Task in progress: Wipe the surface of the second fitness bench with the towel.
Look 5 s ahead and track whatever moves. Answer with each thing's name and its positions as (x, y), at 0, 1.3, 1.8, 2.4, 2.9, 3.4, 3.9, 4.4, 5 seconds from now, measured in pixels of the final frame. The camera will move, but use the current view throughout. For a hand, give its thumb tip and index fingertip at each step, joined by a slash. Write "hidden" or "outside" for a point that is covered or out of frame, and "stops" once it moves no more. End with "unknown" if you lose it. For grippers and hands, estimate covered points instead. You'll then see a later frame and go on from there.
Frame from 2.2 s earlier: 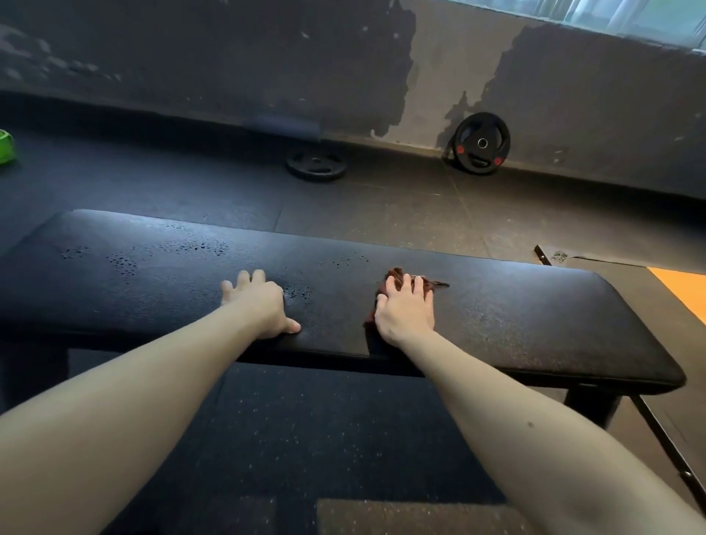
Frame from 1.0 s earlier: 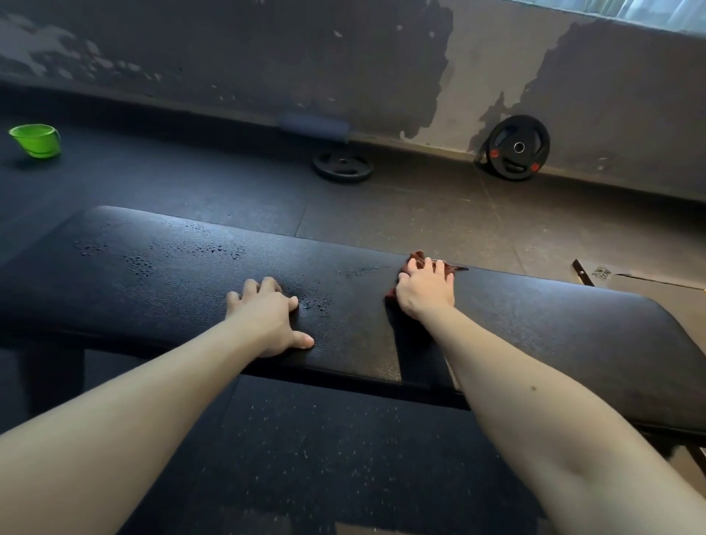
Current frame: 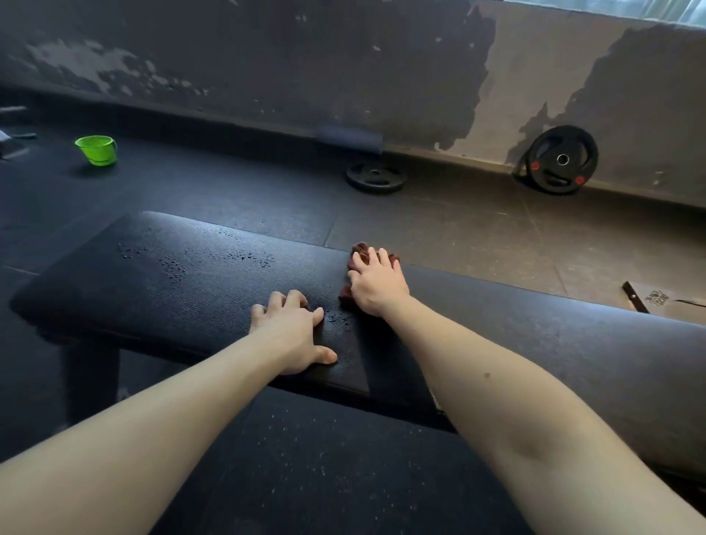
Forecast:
dark brown towel: (364, 269) (394, 354) (372, 368) (357, 371) (376, 383) (304, 379) (310, 357) (372, 342) (377, 318)
left hand: (340, 353)/(324, 312) (326, 353)/(300, 314) (295, 357)/(269, 321) (240, 337)/(218, 314) (237, 337)/(212, 314) (234, 341)/(206, 314) (234, 342)/(206, 315) (245, 340)/(223, 315) (257, 336)/(222, 316)
right hand: (353, 272)/(357, 254) (376, 359)/(381, 329) (345, 381)/(361, 357) (329, 389)/(343, 359) (364, 398)/(363, 369) (295, 394)/(291, 367) (287, 374)/(298, 350) (350, 347)/(358, 330) (365, 318)/(371, 303)

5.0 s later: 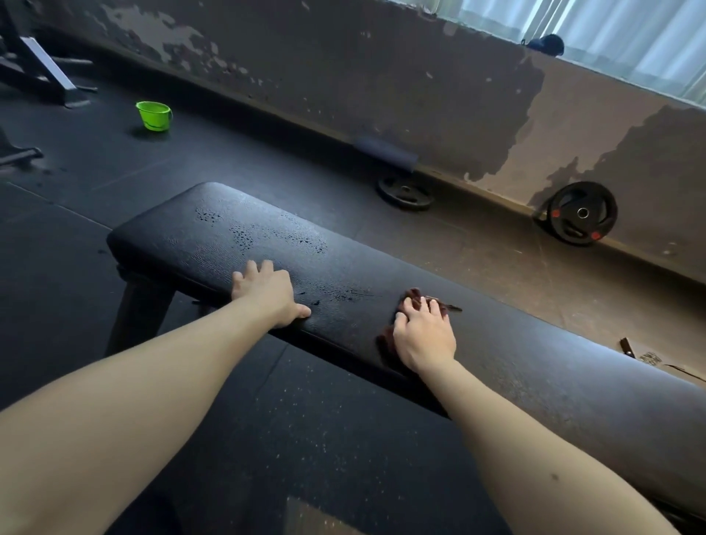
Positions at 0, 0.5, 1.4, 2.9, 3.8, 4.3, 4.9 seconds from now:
dark brown towel: (413, 315) (407, 299) (402, 274) (350, 298) (312, 316) (332, 292) (335, 283)
left hand: (312, 309)/(282, 286) (313, 310)/(282, 284) (311, 309)/(283, 283) (301, 311)/(289, 297) (274, 296)/(264, 284) (279, 298)/(264, 287) (286, 296)/(265, 284)
right hand: (404, 313)/(408, 302) (401, 297)/(401, 285) (392, 273)/(401, 267) (339, 299)/(335, 277) (297, 325)/(287, 299) (315, 298)/(315, 278) (320, 285)/(322, 268)

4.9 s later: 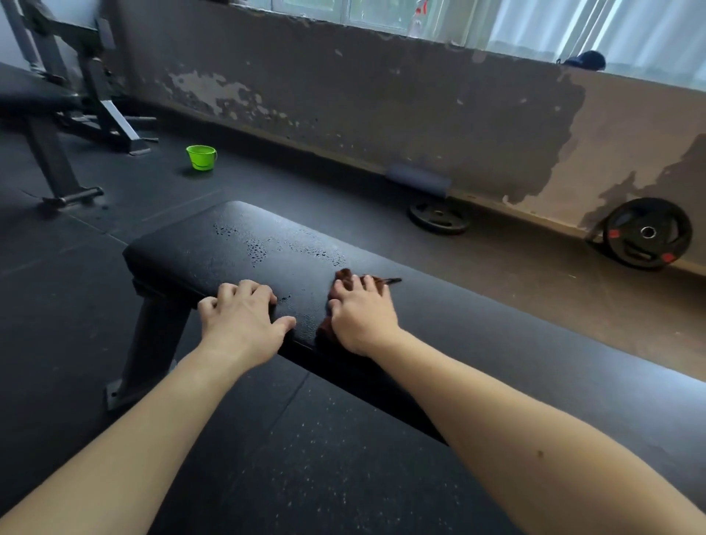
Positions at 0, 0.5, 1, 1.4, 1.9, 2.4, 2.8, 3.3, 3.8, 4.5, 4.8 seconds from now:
dark brown towel: (352, 297) (394, 277) (397, 272) (330, 272) (337, 286) (343, 306) (325, 339) (267, 302) (282, 310) (342, 291) (312, 292)
left hand: (294, 309)/(273, 296) (296, 300)/(267, 271) (296, 300)/(269, 273) (296, 302)/(268, 274) (294, 301)/(267, 275) (279, 298)/(267, 271) (244, 284)/(232, 265) (227, 282)/(221, 268) (234, 285)/(221, 267) (258, 302)/(216, 280) (260, 301)/(214, 275)
right hand: (334, 299)/(338, 281) (378, 274)/(387, 264) (394, 269)/(396, 264) (320, 273)/(319, 258) (321, 289)/(326, 270) (319, 314)/(331, 293) (313, 360)/(311, 339) (248, 316)/(247, 294) (260, 316)/(263, 301) (322, 288)/(336, 273) (300, 297)/(301, 278)

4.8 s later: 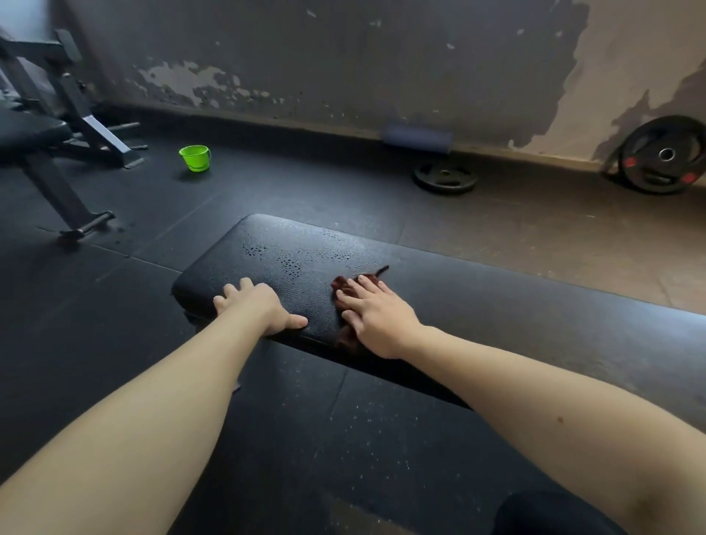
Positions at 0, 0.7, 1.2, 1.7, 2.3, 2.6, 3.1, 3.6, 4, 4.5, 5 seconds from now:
dark brown towel: (354, 301) (368, 271) (344, 263) (348, 243) (360, 254) (335, 293) (370, 304) (345, 379) (319, 417) (300, 446) (290, 460)
left hand: (309, 319)/(260, 299) (308, 318)/(263, 305) (309, 318)/(262, 302) (308, 318)/(264, 303) (309, 318)/(265, 300) (308, 318)/(265, 302) (303, 313)/(265, 288) (305, 355)/(293, 323) (293, 397)/(290, 399) (265, 411)/(254, 405) (265, 435)/(247, 411)
right hand: (345, 309)/(340, 288) (359, 270)/(357, 256) (329, 266)/(334, 248) (336, 249)/(341, 237) (348, 256)/(354, 239) (321, 306)/(319, 283) (351, 315)/(354, 290) (338, 340)/(319, 330) (325, 378)/(299, 385) (318, 416)/(304, 430) (310, 453)/(320, 426)

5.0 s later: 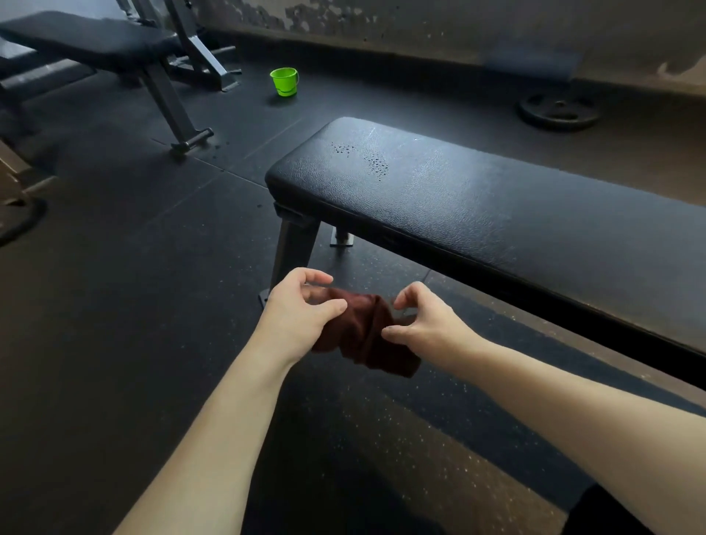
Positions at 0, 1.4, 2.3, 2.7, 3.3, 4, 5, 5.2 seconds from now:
dark brown towel: (364, 331) (365, 337) (361, 331) (385, 341) (370, 323) (370, 357) (353, 307) (361, 262)
left hand: (344, 302)/(330, 279) (331, 283)/(331, 293) (325, 279)/(328, 294) (354, 294)/(347, 325) (341, 306)/(347, 311) (329, 319)/(334, 307) (334, 273)/(320, 289) (351, 229)/(330, 229)
right hand: (383, 332)/(395, 310) (389, 334)/(379, 334) (348, 364)/(357, 337) (367, 341)/(369, 336) (382, 318)/(383, 317) (421, 340)/(415, 337) (364, 270)/(377, 285) (376, 239)/(384, 240)

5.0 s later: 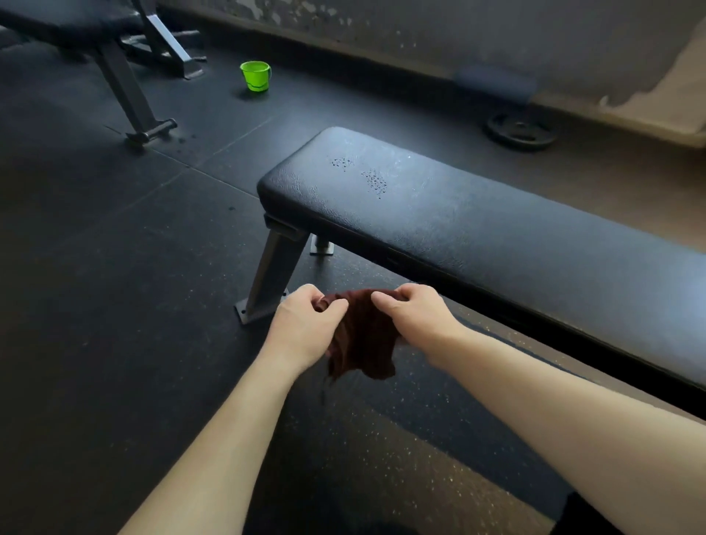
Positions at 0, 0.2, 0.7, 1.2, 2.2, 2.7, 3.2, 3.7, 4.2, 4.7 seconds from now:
dark brown towel: (361, 331) (373, 287) (429, 200) (426, 187) (411, 168) (402, 155) (403, 169) (403, 176) (388, 223) (352, 218)
left hand: (344, 297)/(328, 313) (366, 255)/(344, 254) (405, 202)/(393, 202) (364, 193)/(352, 183) (367, 196)/(346, 166) (365, 194)/(345, 167) (345, 202)/(330, 178) (333, 203)/(323, 177) (322, 200)/(316, 175) (300, 197)/(282, 175)
right hand: (371, 294)/(382, 308) (387, 264)/(394, 265) (442, 167)/(450, 146) (407, 187)/(418, 172) (395, 173)/(393, 165) (386, 159)/(386, 150) (386, 178)/(385, 163) (387, 186)/(384, 170) (388, 244)/(375, 229) (356, 236)/(344, 223)

